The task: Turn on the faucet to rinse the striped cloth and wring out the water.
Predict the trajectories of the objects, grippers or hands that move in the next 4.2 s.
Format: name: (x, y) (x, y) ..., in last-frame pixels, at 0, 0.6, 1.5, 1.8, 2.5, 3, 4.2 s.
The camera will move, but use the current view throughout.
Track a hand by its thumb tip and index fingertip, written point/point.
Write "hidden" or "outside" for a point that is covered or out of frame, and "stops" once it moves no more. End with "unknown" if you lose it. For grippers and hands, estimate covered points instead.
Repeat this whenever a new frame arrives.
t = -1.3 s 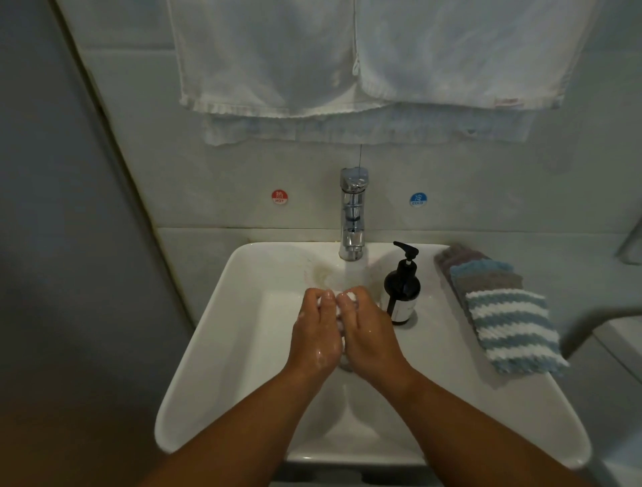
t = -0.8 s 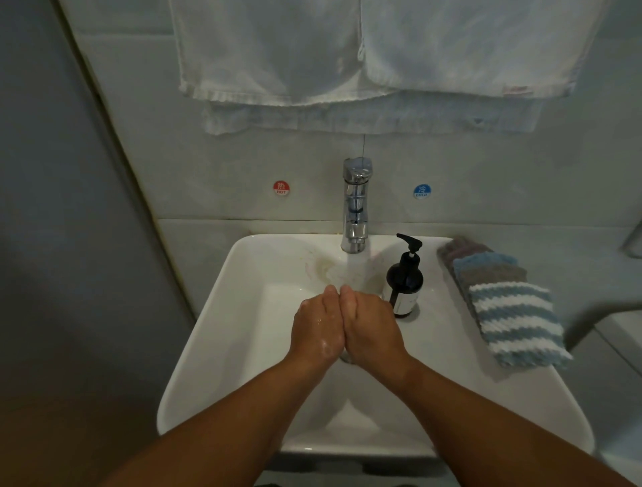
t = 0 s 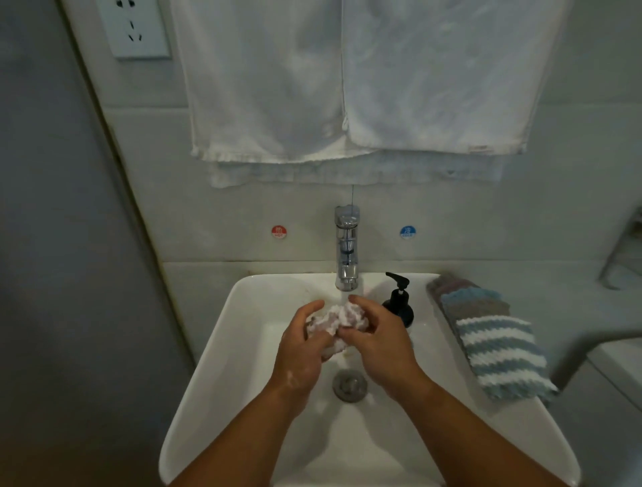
mauve and white striped cloth: (336, 323) (332, 352) (332, 352) (335, 345) (338, 331) (337, 342) (336, 353)
left hand: (333, 324)/(330, 301) (330, 347)/(315, 342) (286, 322)/(283, 334) (299, 356)/(293, 325) (273, 307)/(281, 312) (272, 306)/(269, 314) (313, 328)/(318, 333)
right hand: (338, 330)/(346, 295) (339, 345)/(340, 315) (380, 309)/(375, 328) (382, 325)/(382, 320) (399, 294)/(394, 302) (393, 305)/(399, 308) (351, 325)/(351, 330)

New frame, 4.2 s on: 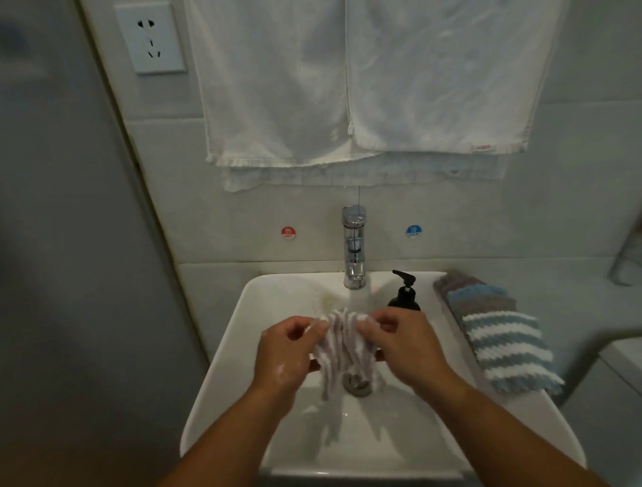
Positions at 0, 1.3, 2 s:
mauve and white striped cloth: (345, 346) (347, 360) (492, 390)
left hand: (322, 323)/(327, 328) (322, 321)/(328, 325) (452, 333)/(444, 338)
right hand: (359, 320)/(359, 325) (365, 311)/(361, 316) (509, 334)/(513, 351)

